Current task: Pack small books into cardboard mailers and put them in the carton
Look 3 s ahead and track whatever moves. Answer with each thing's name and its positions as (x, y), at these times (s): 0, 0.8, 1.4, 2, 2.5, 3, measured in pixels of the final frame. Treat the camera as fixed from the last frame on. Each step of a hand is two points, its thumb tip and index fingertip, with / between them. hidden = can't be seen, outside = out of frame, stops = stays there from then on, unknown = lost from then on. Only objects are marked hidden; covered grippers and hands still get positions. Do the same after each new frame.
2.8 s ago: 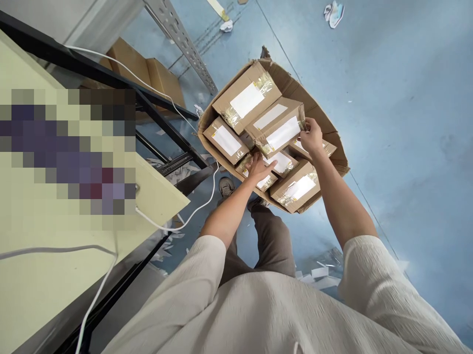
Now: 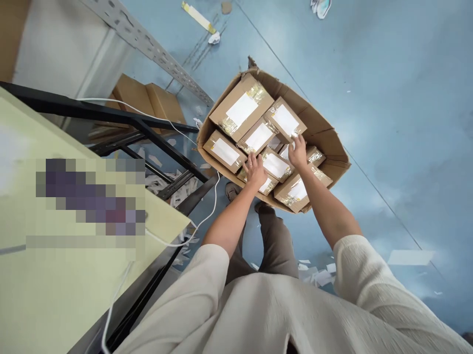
left hand: (265, 171)/(260, 154) (271, 219)/(278, 196) (199, 313)/(196, 275) outside outside outside
right hand: (284, 144)/(289, 136) (312, 212)/(309, 205) (268, 271)/(260, 250) outside outside outside

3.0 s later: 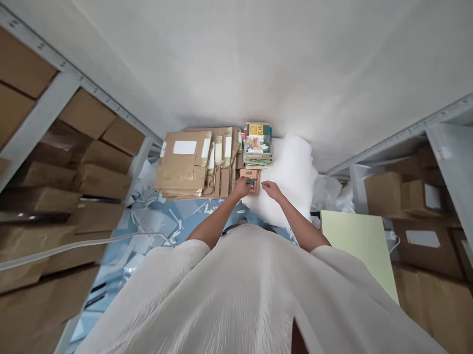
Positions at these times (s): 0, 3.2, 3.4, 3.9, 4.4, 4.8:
small peach-colored book: (250, 181) (363, 294) (368, 299) (359, 274) (361, 274) (362, 286)
left hand: (249, 186)/(250, 180) (345, 288)/(350, 289) (350, 294)/(353, 294) (347, 262)/(348, 261) (341, 263)/(343, 260) (340, 277)/(345, 275)
right hand: (262, 186)/(260, 185) (350, 292)/(348, 292) (356, 296)/(353, 297) (353, 283)/(351, 284) (348, 279)/(347, 278) (347, 290)/(345, 287)

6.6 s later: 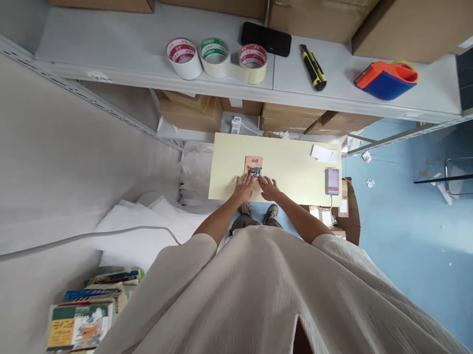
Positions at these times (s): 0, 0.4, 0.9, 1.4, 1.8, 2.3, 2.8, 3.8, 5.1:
small peach-colored book: (253, 167) (231, 153) (224, 146) stops
orange and blue tape dispenser: (387, 80) (387, 80) (387, 80) (387, 80) (387, 80) (378, 81) (335, 141) (318, 175) (316, 176)
left hand: (250, 191)/(255, 176) (231, 180)/(232, 162) (230, 180)/(227, 156) (237, 177)/(231, 155) (262, 163)/(258, 145) (281, 168)/(275, 150) (285, 173)/(280, 160) (258, 192)/(252, 181) (190, 252)/(180, 239)
right hand: (262, 194)/(256, 179) (241, 180)/(234, 165) (235, 175)/(227, 156) (264, 178)/(265, 164) (340, 137)/(342, 123) (386, 81)/(383, 75) (335, 153)/(334, 147) (299, 176)/(301, 172) (197, 230)/(196, 228)

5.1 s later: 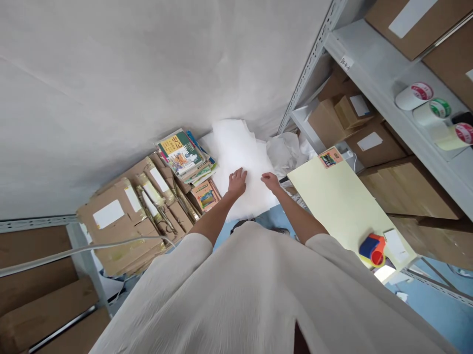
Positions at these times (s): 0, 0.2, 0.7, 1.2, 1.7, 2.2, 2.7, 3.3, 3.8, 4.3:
small peach-colored book: (330, 157) (330, 157) (330, 157) (330, 157) (330, 157) (330, 157) (331, 155) (328, 155) (332, 156) (338, 199)
white foam wrapping sheet: (250, 179) (250, 179) (269, 177) (308, 198) (316, 207) stops
left hand: (244, 184)/(247, 171) (247, 184)/(248, 170) (279, 181)/(281, 172) (313, 203)/(316, 195) (316, 212)/(319, 201) (320, 210)/(322, 197) (319, 164)/(320, 159) (318, 158)/(320, 151) (323, 156)/(324, 156) (326, 195)/(327, 196)
right hand: (262, 179)/(261, 177) (260, 177)/(259, 177) (302, 184)/(301, 182) (345, 216)/(342, 210) (356, 222)/(354, 216) (337, 219)/(334, 212) (335, 218)/(334, 213) (333, 217)/(334, 213) (333, 217)/(333, 212) (336, 225)/(337, 220)

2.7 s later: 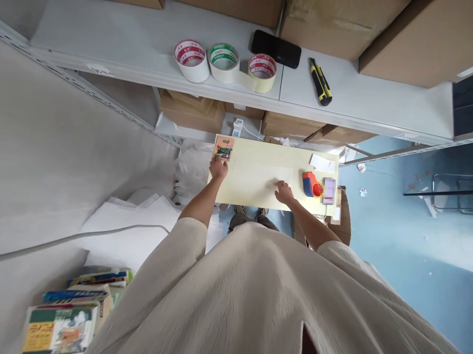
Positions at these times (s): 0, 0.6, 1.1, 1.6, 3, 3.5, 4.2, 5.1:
small peach-colored book: (224, 148) (223, 148) (225, 149) (264, 176) (265, 180) (266, 180) (254, 177) (247, 172)
white foam wrapping sheet: (259, 181) (259, 181) (259, 181) (259, 181) (262, 173) (263, 176) (252, 174) (248, 173)
left hand: (224, 163)/(221, 157) (220, 158)/(215, 150) (219, 156)/(221, 153) (254, 180)/(256, 180) (253, 184)/(257, 180) (261, 187)/(264, 181) (248, 179)/(249, 180) (238, 179)/(240, 176)
right hand: (276, 192)/(273, 185) (274, 191)/(273, 185) (273, 191)/(272, 185) (281, 195)/(280, 187) (263, 189)/(262, 182) (271, 187)/(270, 184) (256, 178)/(256, 180) (250, 180)/(253, 175)

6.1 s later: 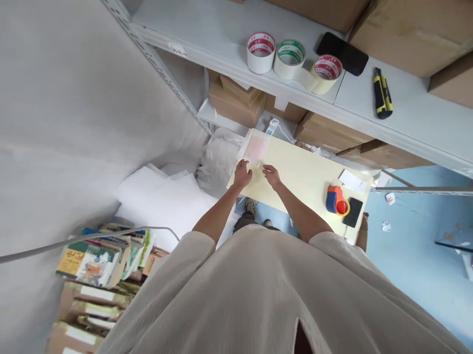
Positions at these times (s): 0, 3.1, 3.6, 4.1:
flattened cardboard mailer with white label: hidden (175, 255) (273, 193) (290, 183)
left hand: (249, 171)/(250, 161) (164, 285)/(160, 291) (243, 199)/(240, 203) (268, 172)/(263, 172)
right hand: (261, 170)/(261, 167) (228, 229)/(227, 212) (306, 204)/(305, 198) (311, 208)/(311, 208)

